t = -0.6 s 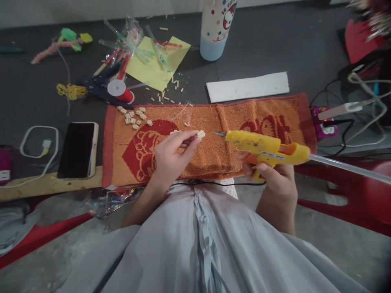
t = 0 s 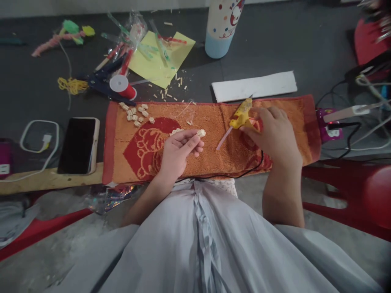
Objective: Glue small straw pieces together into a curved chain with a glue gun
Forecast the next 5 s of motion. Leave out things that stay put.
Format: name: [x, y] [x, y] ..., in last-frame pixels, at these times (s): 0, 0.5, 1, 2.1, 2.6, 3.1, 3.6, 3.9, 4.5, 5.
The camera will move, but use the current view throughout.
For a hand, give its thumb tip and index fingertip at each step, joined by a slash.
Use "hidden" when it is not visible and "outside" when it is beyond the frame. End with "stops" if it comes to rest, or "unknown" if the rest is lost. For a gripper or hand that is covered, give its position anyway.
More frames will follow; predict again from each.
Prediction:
small straw piece bundle: [202, 133] [208, 137] [204, 132] [194, 131] [194, 131] [195, 127] [198, 129] [203, 131] [206, 136] [206, 136]
curved chain of straw pieces: [177, 131] [177, 131] [182, 133] [184, 133] [184, 133] [184, 131] [185, 133] [184, 133] [185, 138] [184, 140]
left hand: [203, 136]/[200, 134] [210, 140]/[207, 138] [188, 139]/[188, 131] [188, 137]/[192, 131] [189, 137]/[191, 131] [190, 135]/[191, 128] [189, 138]/[194, 130] [190, 141]/[197, 132] [193, 147]/[200, 135] [191, 148]/[190, 138]
right hand: [237, 129]/[246, 114] [208, 140]/[208, 138] [207, 134]/[208, 134] [200, 132]/[196, 132] [199, 132]/[195, 132] [197, 131]/[196, 128] [200, 131]/[197, 129] [204, 133]/[200, 131] [209, 137]/[201, 136] [206, 150]/[205, 134]

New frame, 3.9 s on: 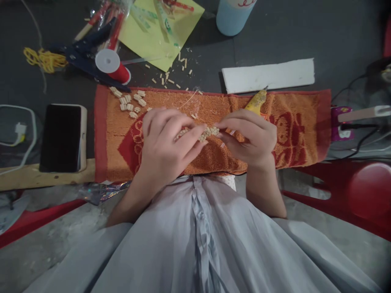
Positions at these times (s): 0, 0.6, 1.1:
small straw piece bundle: [215, 130] [222, 139] [224, 140]
curved chain of straw pieces: [194, 133] [198, 141] [195, 143]
left hand: [198, 140]/[207, 130] [202, 149]/[213, 136] [201, 150]/[200, 138]
right hand: [217, 133]/[210, 129] [227, 140]/[217, 138] [223, 157]/[223, 138]

